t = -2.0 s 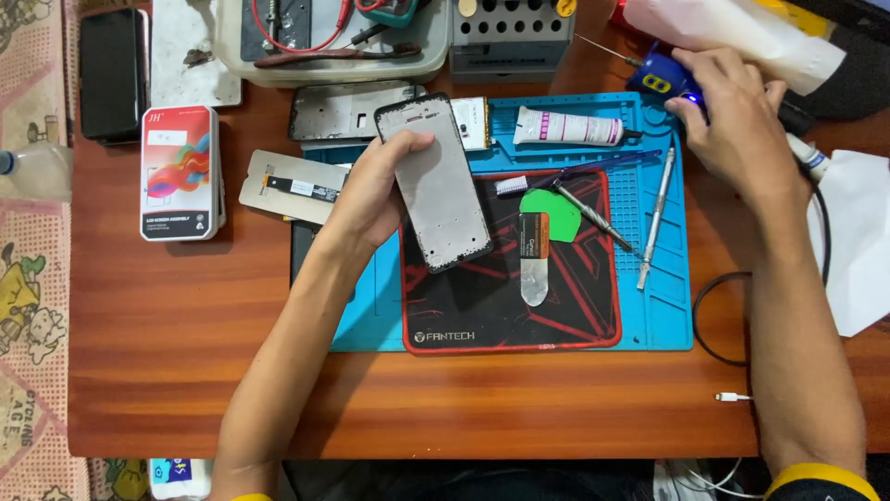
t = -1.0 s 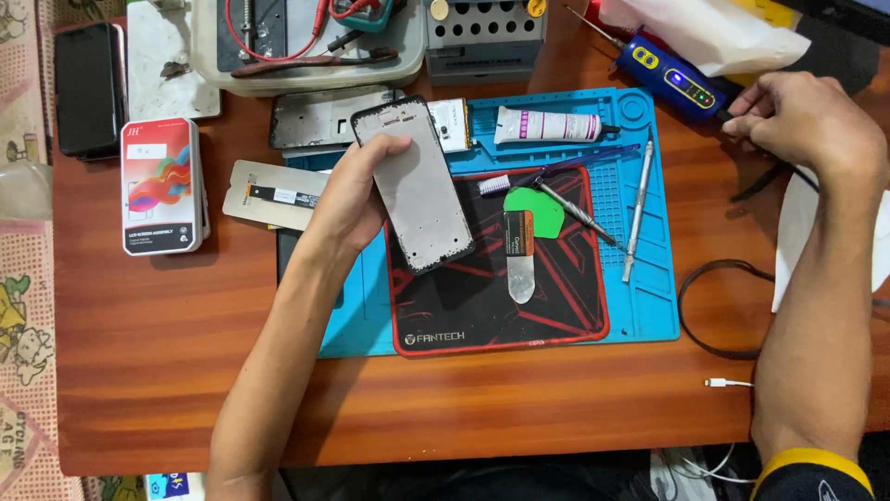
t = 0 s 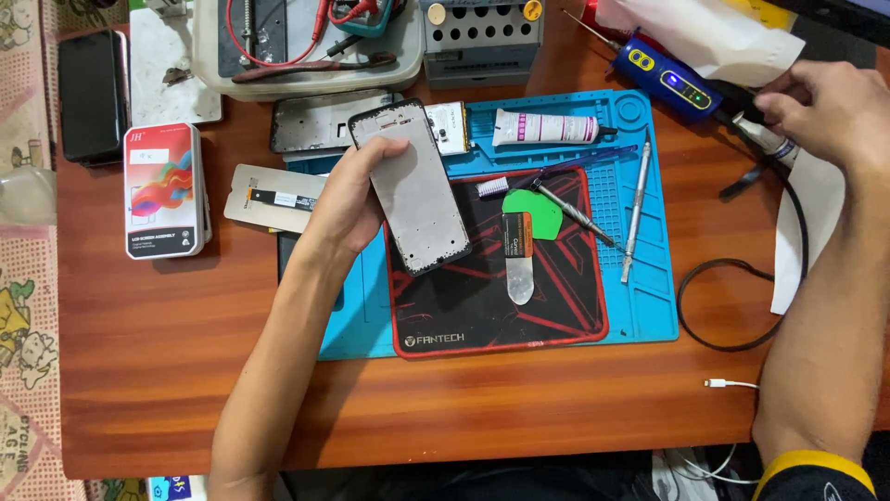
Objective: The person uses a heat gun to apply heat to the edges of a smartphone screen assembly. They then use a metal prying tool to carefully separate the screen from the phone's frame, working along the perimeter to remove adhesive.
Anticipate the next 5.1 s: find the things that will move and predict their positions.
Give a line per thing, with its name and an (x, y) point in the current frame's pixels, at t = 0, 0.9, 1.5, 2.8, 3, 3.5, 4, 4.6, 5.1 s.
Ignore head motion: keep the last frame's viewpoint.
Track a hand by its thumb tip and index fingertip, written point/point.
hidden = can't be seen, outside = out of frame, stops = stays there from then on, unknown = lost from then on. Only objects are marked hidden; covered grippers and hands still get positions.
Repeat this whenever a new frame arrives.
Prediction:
phone frame with silver plate: (412, 185) (411, 186) (434, 210) (478, 240) stops
blue and yellow electric tool: (667, 79) (666, 82) (668, 82) (697, 104) (652, 130) (509, 106) (489, 97) (495, 106) (502, 106)
black power cable: (765, 334) (701, 268) (704, 265) (782, 350) (788, 348) (839, 268) (715, 328) (725, 331) (719, 326)
left hand: (404, 142)/(414, 145) (403, 141)/(412, 144) (441, 169)/(439, 144) (636, 186)/(643, 168) (622, 165)/(608, 112) (479, 89)/(483, 71) (446, 73)/(469, 71) (451, 75)/(476, 81) (466, 75)/(486, 81)
right hand: (762, 99)/(767, 102) (705, 132)/(740, 106) (710, 137)/(745, 123) (775, 140)/(773, 138) (753, 166)/(742, 159) (604, 151)/(608, 126) (632, 133)/(606, 102) (643, 142)/(638, 159) (610, 144)/(616, 159)

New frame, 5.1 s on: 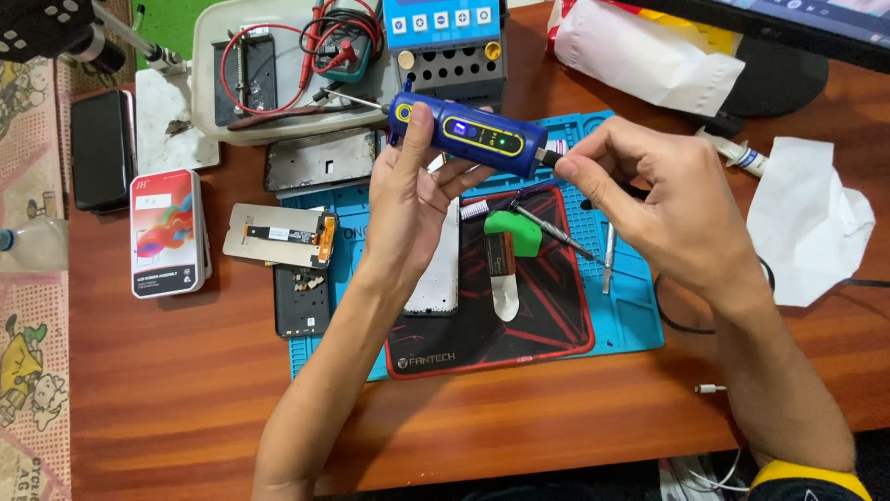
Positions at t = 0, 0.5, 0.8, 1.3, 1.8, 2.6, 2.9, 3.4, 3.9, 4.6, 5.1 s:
blue and yellow electric tool: (469, 135) (476, 136) (494, 138) (498, 146) (628, 112) (622, 107) (629, 107) (628, 110) (615, 93) (616, 90) (608, 97)
black power cable: (681, 327) (683, 327) (692, 329) (682, 327) (702, 331) (691, 349) (700, 351) (700, 334) (701, 333) (698, 332) (697, 341)
left hand: (424, 113)/(450, 115) (435, 124)/(457, 124) (450, 131)/(478, 125) (483, 146)/(476, 104) (482, 148)/(470, 101) (453, 129)/(469, 92) (436, 122)/(455, 84) (441, 121)/(461, 88) stops
right hand: (561, 164)/(569, 177) (563, 166)/(582, 184) (575, 168)/(591, 188) (533, 192)/(545, 117) (656, 140)/(671, 102) (634, 137)/(652, 117) (687, 156)/(681, 116) (704, 137)/(669, 104) (687, 124)/(675, 99) (688, 133)/(683, 112) (663, 141)/(669, 124)

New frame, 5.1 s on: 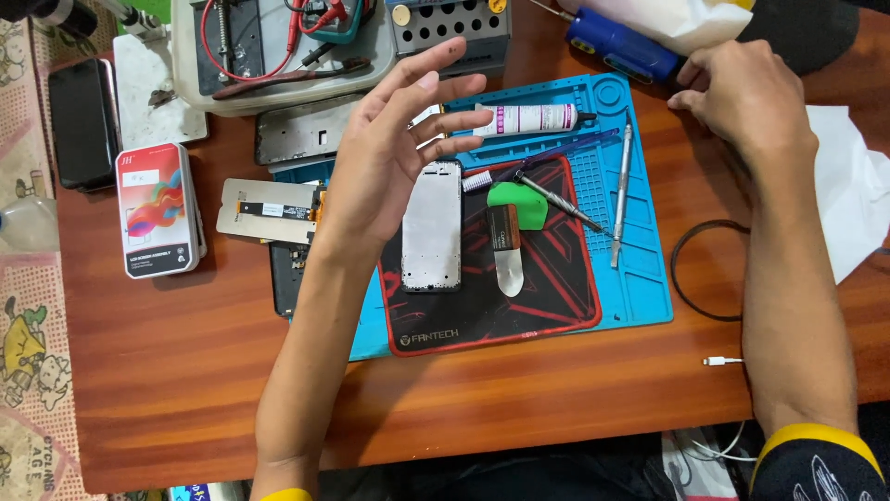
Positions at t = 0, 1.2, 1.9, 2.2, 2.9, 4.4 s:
black power cable: (706, 315) (702, 324) (701, 323) (704, 324) (721, 300) (713, 297)
right hand: (678, 104)/(685, 84) (664, 94)/(693, 98) (648, 72)/(678, 70) (682, 37)/(683, 79) (721, 90)/(725, 92) (672, 86)/(692, 73)

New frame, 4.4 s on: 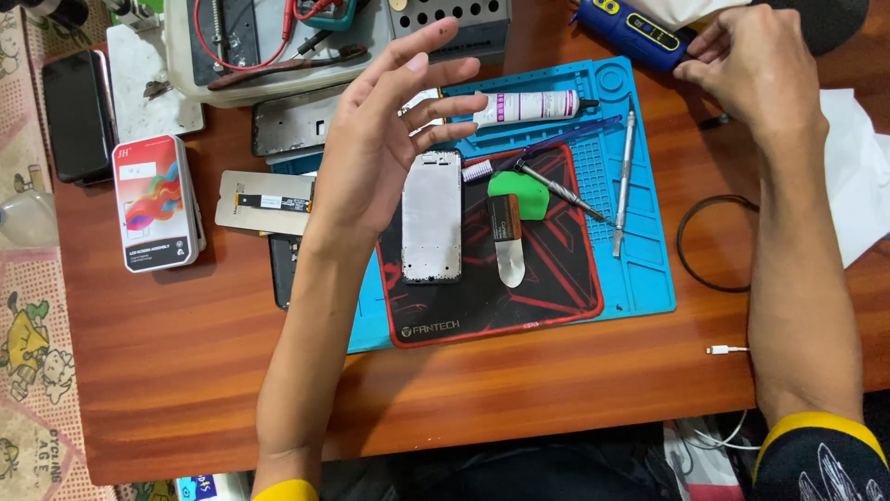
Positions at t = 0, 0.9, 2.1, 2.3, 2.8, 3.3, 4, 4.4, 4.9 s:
blue and yellow electric tool: (633, 32) (627, 26) (483, 73) (456, 74) (442, 78) (429, 77) (427, 72) (446, 80) (426, 77)
left hand: (423, 67)/(452, 27) (423, 68)/(450, 27) (509, 112)/(521, 62) (467, 82)/(472, 45) (456, 81)/(467, 52) (442, 75)/(456, 46) (442, 73)/(455, 45) (453, 77)/(468, 57) (432, 66)/(454, 48)
right hand: (676, 72)/(697, 58) (663, 82)/(695, 47) (592, 168)/(571, 58) (598, 95)/(590, 130) (598, 90)/(596, 114) (562, 111)/(567, 105) (566, 116)/(563, 96) (552, 129)/(551, 106) (540, 143)/(540, 113)

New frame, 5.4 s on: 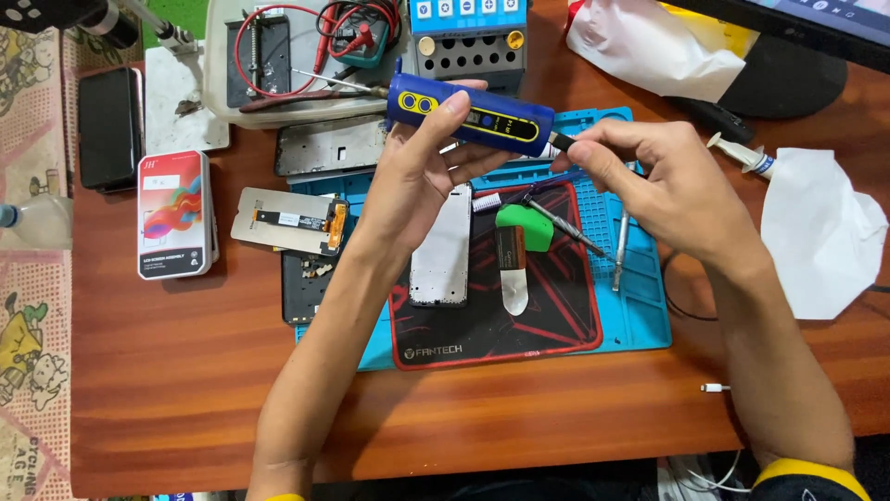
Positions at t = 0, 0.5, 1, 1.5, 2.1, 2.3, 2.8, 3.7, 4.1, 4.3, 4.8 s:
blue and yellow electric tool: (470, 117) (483, 124) (480, 125) (509, 144) (594, 133) (669, 108) (667, 97) (642, 94) stops
black power cable: (698, 317) (705, 316) (706, 319) (742, 259) (713, 319) (732, 327) (729, 335) (708, 331) (723, 325) stops
left hand: (461, 108)/(477, 91) (473, 111)/(494, 102) (472, 115)/(495, 99) (512, 137)/(525, 116) (558, 193)/(562, 141) (555, 194)/(562, 139) (549, 186)/(565, 137) (530, 164)/(548, 127) (502, 140)/(522, 106) (475, 122)/(494, 92) (485, 209)/(442, 146)
right hand: (573, 146)/(560, 173) (572, 156)/(573, 187) (586, 161)/(575, 157) (517, 199)/(543, 117) (612, 171)/(617, 110) (683, 150)/(694, 91) (677, 132)/(699, 89) (650, 118)/(677, 76) (680, 100)/(700, 69) (715, 73)/(725, 59) (593, 158)/(589, 138)

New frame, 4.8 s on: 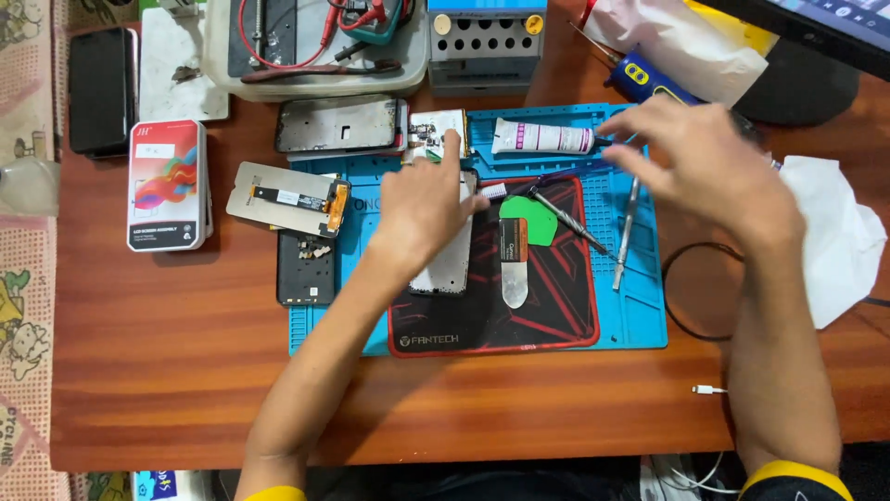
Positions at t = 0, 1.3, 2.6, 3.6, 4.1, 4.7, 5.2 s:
phone frame with silver plate: (448, 250) (427, 207) (409, 194) (406, 200) (410, 202) (416, 206) (419, 211)
silver metal prying knife: (626, 230) (632, 222) (515, 277) (489, 285) (505, 293) stops
left hand: (492, 200)/(452, 133) (418, 181)/(421, 159) (423, 182)/(383, 129) (421, 186)/(389, 135) (422, 189)/(389, 136) (424, 190)/(391, 140) (426, 196)/(393, 143)
right hand: (607, 155)/(604, 135) (617, 217)/(638, 226) (492, 259)/(492, 254) (469, 271)/(467, 259) (479, 270)/(480, 261) (478, 267)/(481, 264) (474, 259)/(479, 262)

